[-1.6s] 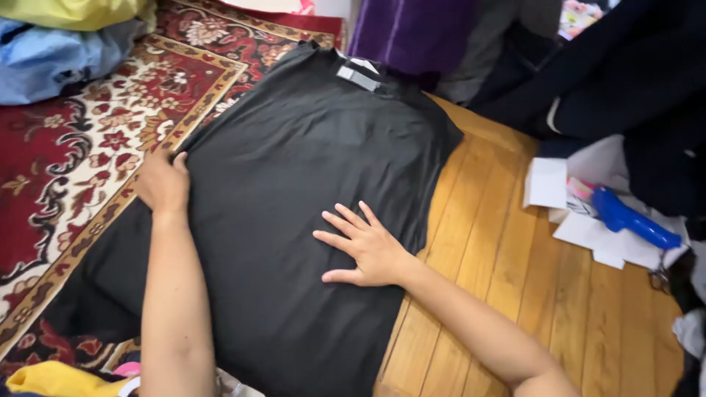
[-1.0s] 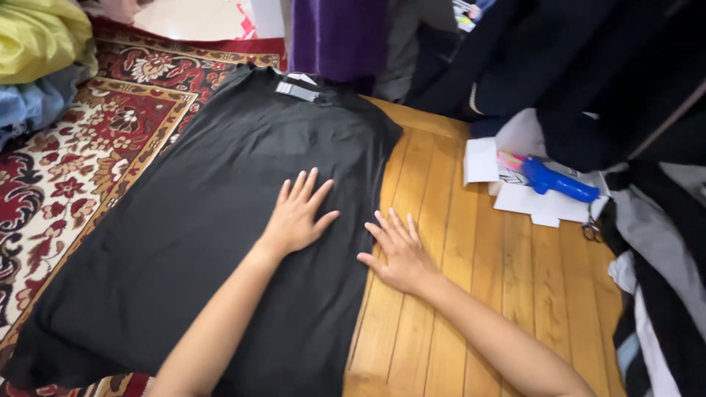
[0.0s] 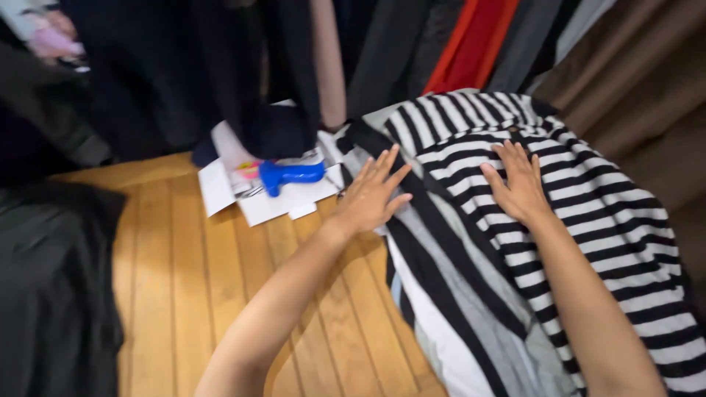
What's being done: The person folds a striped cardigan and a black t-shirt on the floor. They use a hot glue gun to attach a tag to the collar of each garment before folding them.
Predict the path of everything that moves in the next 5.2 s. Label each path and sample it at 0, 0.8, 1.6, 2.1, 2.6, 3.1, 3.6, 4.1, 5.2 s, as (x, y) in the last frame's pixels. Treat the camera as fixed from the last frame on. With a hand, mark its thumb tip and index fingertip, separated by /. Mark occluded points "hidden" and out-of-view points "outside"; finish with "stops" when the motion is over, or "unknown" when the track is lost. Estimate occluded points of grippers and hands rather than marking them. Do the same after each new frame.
black and white striped cardigan: (574, 226) (581, 220) (534, 225) (525, 209) (515, 223) (464, 264) (295, 341) (285, 315) (207, 343)
left hand: (409, 198)/(411, 166) (443, 121)/(480, 81) (449, 146)/(418, 131) (385, 126)/(359, 113) (365, 209)/(359, 193) (271, 215)/(265, 189) (33, 262)/(59, 229) (129, 326)/(103, 341) (42, 277)/(39, 273)
right hand: (483, 165)/(493, 147) (503, 132)/(515, 110) (525, 131)/(536, 132) (562, 103)/(565, 97) (497, 130)/(511, 129) (482, 152)/(492, 145) (322, 256)/(325, 257) (318, 256)/(326, 250) (313, 209)/(312, 199)

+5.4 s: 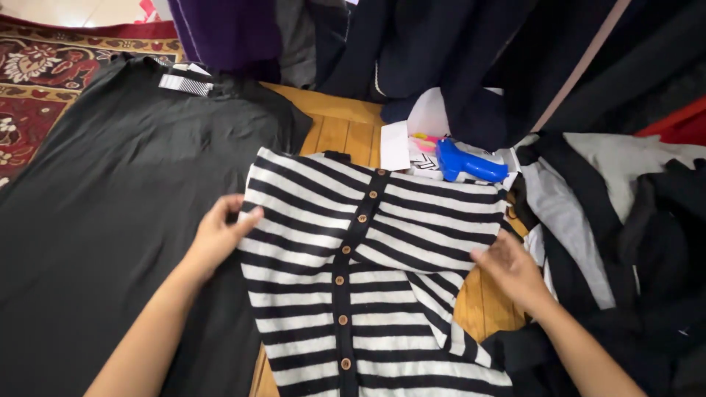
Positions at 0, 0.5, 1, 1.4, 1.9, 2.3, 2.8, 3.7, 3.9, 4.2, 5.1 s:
black and white striped cardigan: (359, 276) (371, 285) (364, 264) (381, 212) (358, 309) (366, 306) (362, 297) (359, 306) (357, 308) (359, 305) (362, 301)
left hand: (258, 214)/(249, 203) (256, 249)/(236, 268) (273, 259)/(268, 246) (222, 202)/(225, 193) (244, 301)/(202, 297) (332, 255)/(327, 194) (339, 221)/(346, 211) (305, 198)/(297, 186) (272, 186)/(270, 180) (363, 204)/(371, 186) (376, 208)/(374, 196)
right hand: (473, 252)/(482, 231) (517, 232)/(513, 231) (453, 302)/(456, 287) (556, 238)/(551, 233) (468, 330)/(487, 331) (462, 301)/(466, 260) (427, 254)/(417, 239) (461, 275)/(445, 252) (430, 264)/(435, 247) (385, 214)/(380, 199) (403, 206)/(398, 197)

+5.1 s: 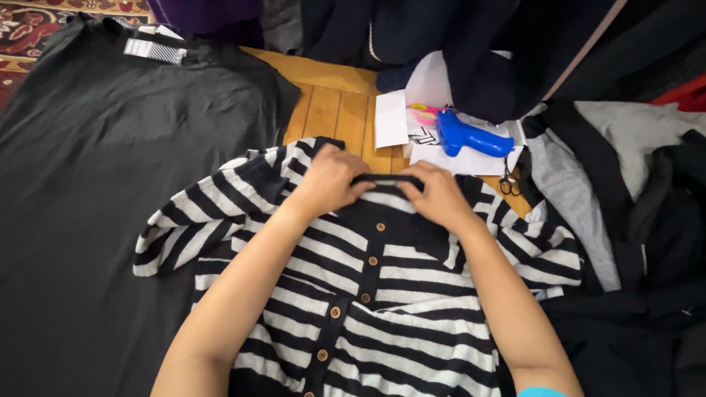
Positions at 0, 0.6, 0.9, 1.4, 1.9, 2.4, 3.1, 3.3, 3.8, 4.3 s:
black and white striped cardigan: (359, 287) (353, 290) (343, 294) (349, 292) (355, 290) stops
blue tagging gun: (472, 137) (472, 137) (472, 137) (472, 137) (472, 137) (472, 137) (461, 133) (463, 136) (509, 169) (517, 183)
left hand: (371, 188)/(369, 176) (285, 179)/(247, 153) (215, 167)/(210, 170) (348, 192)/(347, 182) (398, 201)/(398, 179) (389, 193)/(394, 180) (375, 178)/(384, 175) (376, 177)/(385, 174) (378, 174)/(387, 170) (426, 130)/(429, 125)
right hand: (400, 186)/(395, 176) (354, 294)/(355, 236) (366, 329)/(340, 281) (416, 227)/(425, 192) (437, 240)/(434, 202) (497, 200)/(500, 186) (482, 153)/(479, 125) (487, 150)/(483, 127) (494, 174)/(511, 160) (478, 157)/(479, 168)

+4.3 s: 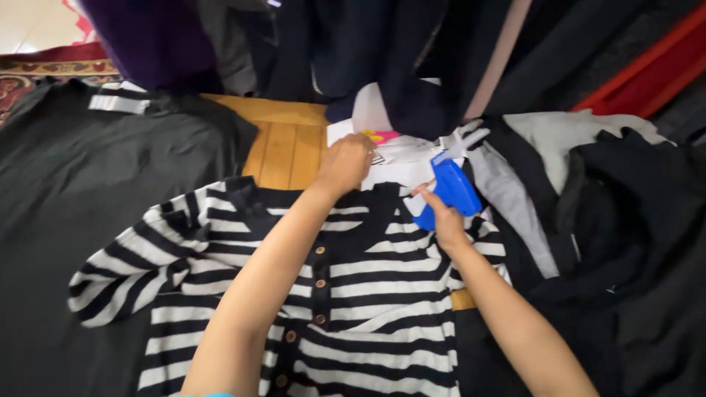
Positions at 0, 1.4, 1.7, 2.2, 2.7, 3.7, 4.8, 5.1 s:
blue tagging gun: (452, 193) (359, 241) (357, 241) (355, 241) (357, 241) (377, 223) (368, 225) (368, 225)
black and white paper tag: hidden (315, 231) (315, 234) (312, 227) (314, 233) (351, 218) (344, 228) (344, 228)
left hand: (371, 154)/(373, 149) (318, 224)/(319, 208) (316, 224)/(316, 210) (310, 219)/(311, 206) (314, 226)/(315, 209) (304, 213)/(302, 193) (314, 201)/(318, 189) (313, 201)/(317, 189)
right hand: (414, 173)/(421, 184) (340, 246)/(330, 249) (344, 245)/(334, 251) (342, 247)/(333, 251) (339, 246)/(332, 246) (372, 220)/(352, 229) (356, 229)/(346, 234) (354, 230)/(349, 233)

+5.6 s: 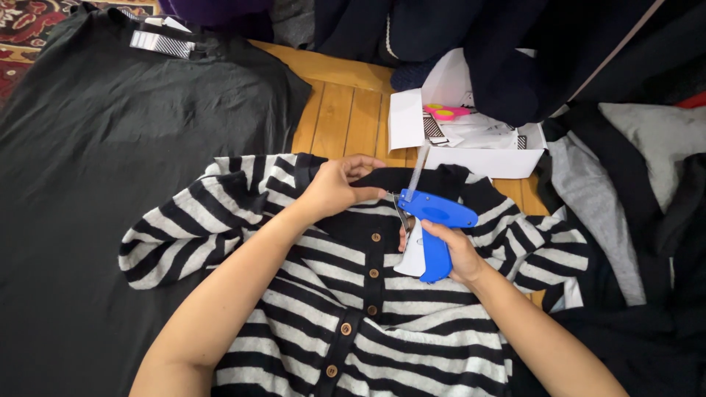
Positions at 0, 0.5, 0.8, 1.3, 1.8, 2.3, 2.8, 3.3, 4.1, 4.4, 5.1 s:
blue tagging gun: (436, 218) (435, 219) (435, 219) (436, 223) (439, 228) (444, 220) (445, 223) (446, 223) (454, 219) (481, 201) (488, 167)
black and white paper tag: (402, 215) (401, 215) (400, 217) (402, 222) (405, 230) (403, 229) (400, 231) (400, 230) (384, 212) (378, 206) (378, 206)
left hand: (382, 195)/(382, 167) (388, 195)/(393, 167) (384, 198)/(388, 169) (377, 206)/(389, 175) (392, 217)/(406, 187) (390, 211)/(400, 192) (409, 207)/(410, 194) (408, 203)/(412, 197) (384, 185)/(385, 181) (363, 193)/(358, 160) (317, 164)/(315, 149)
right hand: (411, 217)/(406, 220) (409, 219)/(407, 219) (412, 221)/(408, 221) (423, 222)/(405, 236) (427, 233)/(409, 248) (437, 217)/(414, 222) (437, 218)/(411, 235) (433, 217)/(422, 240) (439, 212)/(422, 230) (462, 194)/(446, 205) (494, 199)/(502, 158)

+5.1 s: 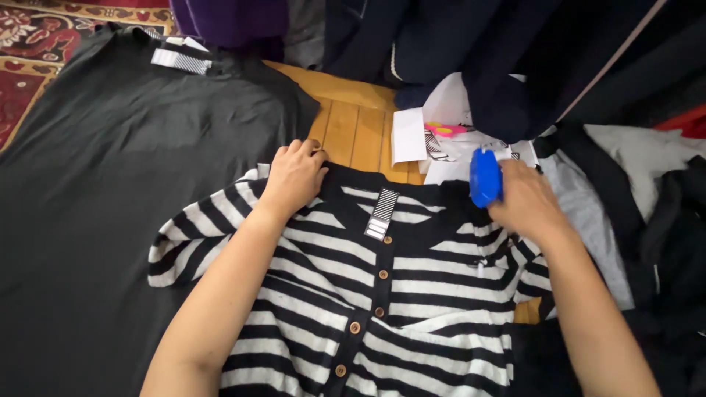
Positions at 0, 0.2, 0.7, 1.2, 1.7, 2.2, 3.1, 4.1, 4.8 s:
blue tagging gun: (485, 178) (474, 156) (475, 144) (489, 152) stops
small black scissors: (482, 262) (482, 262) (482, 262) (501, 219) (555, 175) stops
left hand: (325, 173)/(323, 159) (325, 171)/(325, 159) (323, 171)/(315, 145) (294, 177)/(282, 174) (304, 182)/(296, 162) (304, 165)/(310, 149) (276, 159)/(277, 141) (401, 214)/(405, 197) (430, 179)/(434, 165)
right hand: (492, 207)/(498, 170) (474, 174)/(497, 144) (484, 163)/(494, 145) (489, 237)/(481, 218) (515, 206)/(520, 188) (474, 238)/(481, 221) (461, 238)/(457, 216) (527, 219)/(526, 200) (515, 229)/(517, 199)

